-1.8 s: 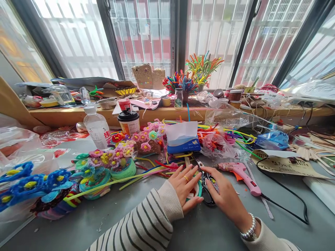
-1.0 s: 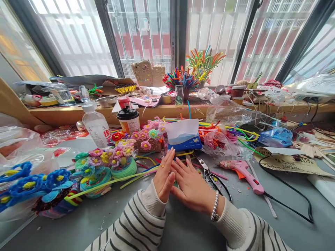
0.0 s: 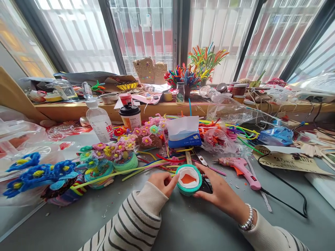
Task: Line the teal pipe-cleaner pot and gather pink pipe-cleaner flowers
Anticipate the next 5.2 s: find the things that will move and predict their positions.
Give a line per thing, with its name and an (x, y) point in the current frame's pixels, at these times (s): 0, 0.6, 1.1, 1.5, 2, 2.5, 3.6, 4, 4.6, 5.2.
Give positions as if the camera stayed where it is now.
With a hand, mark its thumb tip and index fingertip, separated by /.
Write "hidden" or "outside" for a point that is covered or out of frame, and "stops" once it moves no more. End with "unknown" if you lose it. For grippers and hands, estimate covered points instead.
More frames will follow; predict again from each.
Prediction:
blue tissue pack: (184, 137) (184, 137) (184, 137) (184, 137) (184, 137) (186, 136) (179, 102) (177, 116) (175, 120) (175, 120)
left hand: (178, 174)/(171, 187) (177, 177)/(170, 189) (180, 177)/(179, 174) (190, 194)/(188, 187) (191, 199)/(191, 187) (178, 146)/(181, 136) (175, 110)/(173, 107) (183, 127)/(182, 113) (163, 160)/(166, 160) (154, 144)/(148, 134)
right hand: (196, 193)/(195, 165) (193, 192)/(193, 165) (189, 171)/(189, 170) (185, 170)/(188, 168) (189, 166)/(189, 168) (205, 162)/(201, 162) (202, 164)/(199, 164) stops

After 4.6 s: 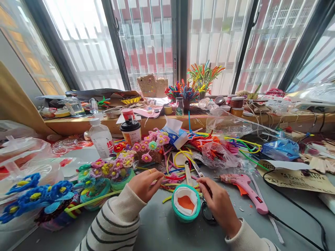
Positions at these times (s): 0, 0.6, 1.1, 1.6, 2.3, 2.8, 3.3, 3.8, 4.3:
large pink pipe-cleaner flower: (147, 158) (147, 158) (149, 158) (159, 155) (219, 222) (205, 172) (208, 170) (208, 180) (200, 161)
left hand: (161, 179)/(164, 179) (153, 161)/(147, 150) (152, 159)/(150, 152) (159, 159)/(159, 152) (213, 212)/(219, 211) (140, 146)/(141, 143) (145, 149)/(144, 143) (137, 143)/(138, 138) (179, 184)/(181, 168)
right hand: (202, 185)/(197, 184) (202, 184)/(198, 183) (204, 183)/(200, 183) (202, 185)/(199, 185) (198, 196)/(191, 192) (201, 190)/(200, 192) (200, 189)/(199, 192) (200, 190)/(199, 189) (195, 195)/(193, 197)

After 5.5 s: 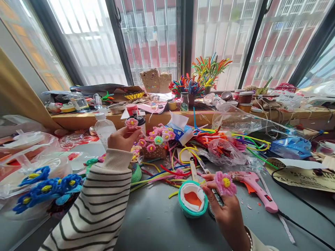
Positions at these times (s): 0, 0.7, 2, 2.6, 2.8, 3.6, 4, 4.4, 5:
large pink pipe-cleaner flower: (226, 183) (220, 184) (216, 161) (213, 161) (211, 160) (207, 158) (208, 164) (222, 161) (217, 159)
pale pink pipe-cleaner flower: hidden hidden (189, 168) (204, 171) (201, 168) (203, 173) (203, 178) (212, 172) (209, 169)
mint green pipe-cleaner flower: (158, 140) (158, 140) (158, 140) (158, 140) (158, 140) (158, 140) (158, 140) (158, 153) (159, 169)
left hand: (140, 131)/(138, 128) (144, 142)/(146, 138) (197, 175)/(192, 159) (205, 181)/(199, 169) (206, 182)/(205, 178) (201, 181)/(205, 184) (208, 187)/(211, 190) (176, 170)/(176, 168) (154, 163)/(158, 164)
right hand: (206, 191)/(204, 185) (206, 192)/(202, 185) (206, 189)/(203, 191) (204, 192)/(204, 194) (204, 192)/(205, 194) (203, 192)/(199, 189) (202, 197)/(198, 197) (205, 193)/(208, 204) (204, 192)/(208, 203)

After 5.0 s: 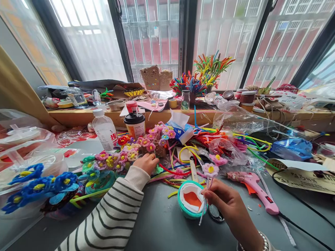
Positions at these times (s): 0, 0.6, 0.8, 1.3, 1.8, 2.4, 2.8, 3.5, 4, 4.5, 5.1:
large pink pipe-cleaner flower: (218, 159) (215, 158) (215, 158) (213, 159) (211, 161) (212, 159) (212, 158) (224, 172) (241, 177) (243, 187) (219, 188)
pale pink pipe-cleaner flower: (210, 169) (207, 170) (207, 169) (206, 169) (204, 171) (205, 170) (208, 172) (218, 192) (225, 196) (226, 207) (209, 209)
mint green pipe-cleaner flower: (158, 168) (147, 120) (144, 117) (157, 126) (162, 136) stops
pink pipe-cleaner flower: hidden hidden hidden hidden hidden (146, 121) (164, 147) (199, 182) (195, 182) (205, 190) (195, 175)
left hand: (153, 162)/(157, 163) (153, 124)/(154, 127) (152, 124)/(152, 126) (157, 130)/(155, 131) (157, 134)/(156, 133) (149, 122)/(148, 119) (166, 146)/(158, 129) (201, 187)/(188, 166) (200, 187)/(181, 168) (207, 194)/(195, 177) (199, 184)/(187, 171)
right hand: (205, 193)/(209, 204) (203, 193)/(207, 202) (204, 192)/(207, 201) (202, 192)/(205, 202) (202, 192)/(203, 202) (202, 193)/(204, 202) (203, 191)/(203, 199) (205, 200)/(200, 199) (214, 205)/(208, 197) (213, 209)/(210, 211) (212, 206)/(204, 201)

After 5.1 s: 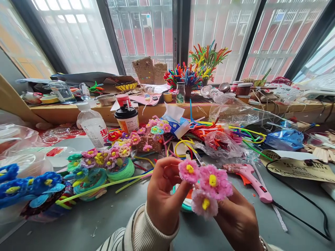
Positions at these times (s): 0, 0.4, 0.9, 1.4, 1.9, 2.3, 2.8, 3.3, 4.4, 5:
large pink pipe-cleaner flower: (215, 182) (232, 179) (212, 177) (147, 140) (127, 137) (127, 138) (129, 136) hidden (158, 149) (160, 150)
pale pink pipe-cleaner flower: (205, 204) (221, 211) (209, 201) (153, 157) (140, 149) (141, 149) (142, 149) hidden (166, 168) (163, 166)
pink pipe-cleaner flower: (189, 170) (206, 187) (193, 181) (139, 153) (123, 151) (124, 152) (125, 150) hidden (154, 156) (156, 154)
pale pink pipe-cleaner flower: hidden hidden hidden hidden hidden (162, 122) (175, 99) (173, 146) (173, 155) (172, 155)
left hand: (193, 179)/(181, 165) (203, 191)/(193, 172) (198, 195)/(204, 193) (159, 162)/(161, 160) (146, 153)/(144, 151) stops
right hand: (208, 200)/(200, 196) (210, 199)/(204, 202) (201, 193)/(198, 201) (178, 167)/(174, 159) (168, 124)/(167, 123) (159, 124)/(160, 126) (176, 99)/(175, 104) (174, 141)/(175, 147) (165, 165)/(169, 170) (164, 161)/(165, 168)

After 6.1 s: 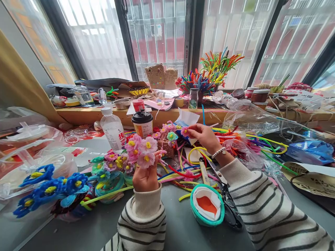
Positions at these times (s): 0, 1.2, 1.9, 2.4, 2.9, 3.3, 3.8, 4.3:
large pink pipe-cleaner flower: (136, 142) (176, 158) (184, 167) (162, 144) (168, 143) (167, 144) (172, 149) (181, 149)
pale pink pipe-cleaner flower: (146, 159) (183, 177) (189, 183) (168, 164) (171, 163) (173, 163) (180, 170) (184, 171)
pink pipe-cleaner flower: (131, 146) (169, 168) (177, 172) (160, 154) (165, 151) (165, 153) (167, 157) (177, 158)
pale pink pipe-cleaner flower: (148, 145) (193, 166) (201, 174) (173, 152) (177, 150) (179, 151) (187, 157) (194, 162)
small pink pipe-cleaner flower: (185, 132) (203, 150) (199, 156) (179, 141) (189, 141) (191, 140) (190, 144) (198, 150)
left hand: (158, 158)/(158, 154) (175, 172)/(180, 169) (183, 175)/(186, 175) (182, 171)/(183, 171) (183, 170)/(185, 170) (181, 169)/(181, 163) (179, 170)/(181, 172) (182, 173)/(188, 173)
right hand: (188, 131)/(186, 131) (208, 151)/(201, 142) (204, 157)/(195, 147) (190, 162)/(183, 158) (189, 159)/(187, 161) (189, 157)/(187, 160) (187, 164)/(184, 165) (190, 170)/(188, 172)

